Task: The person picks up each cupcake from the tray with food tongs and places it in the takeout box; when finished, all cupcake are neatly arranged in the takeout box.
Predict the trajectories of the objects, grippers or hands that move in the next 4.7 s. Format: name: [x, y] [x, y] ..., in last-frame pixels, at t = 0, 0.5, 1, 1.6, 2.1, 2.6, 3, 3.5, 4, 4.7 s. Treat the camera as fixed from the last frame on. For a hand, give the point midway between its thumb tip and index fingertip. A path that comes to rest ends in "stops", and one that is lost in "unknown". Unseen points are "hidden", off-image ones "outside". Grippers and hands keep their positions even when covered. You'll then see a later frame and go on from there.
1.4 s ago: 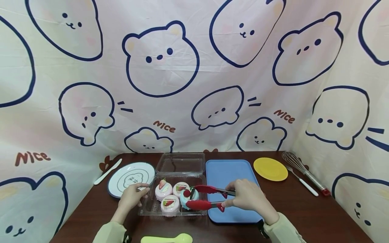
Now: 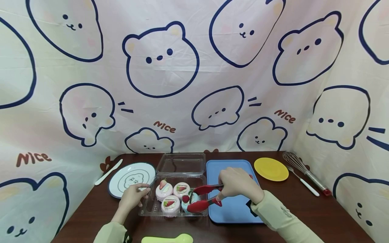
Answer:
red food tongs: [215, 194] [212, 194] [212, 194] [216, 193] [231, 191] [256, 187] [270, 185] [281, 183] stops
right hand: [215, 195] [213, 196] [213, 196] [217, 193] [231, 191] [258, 188] [273, 185] [283, 186] stops

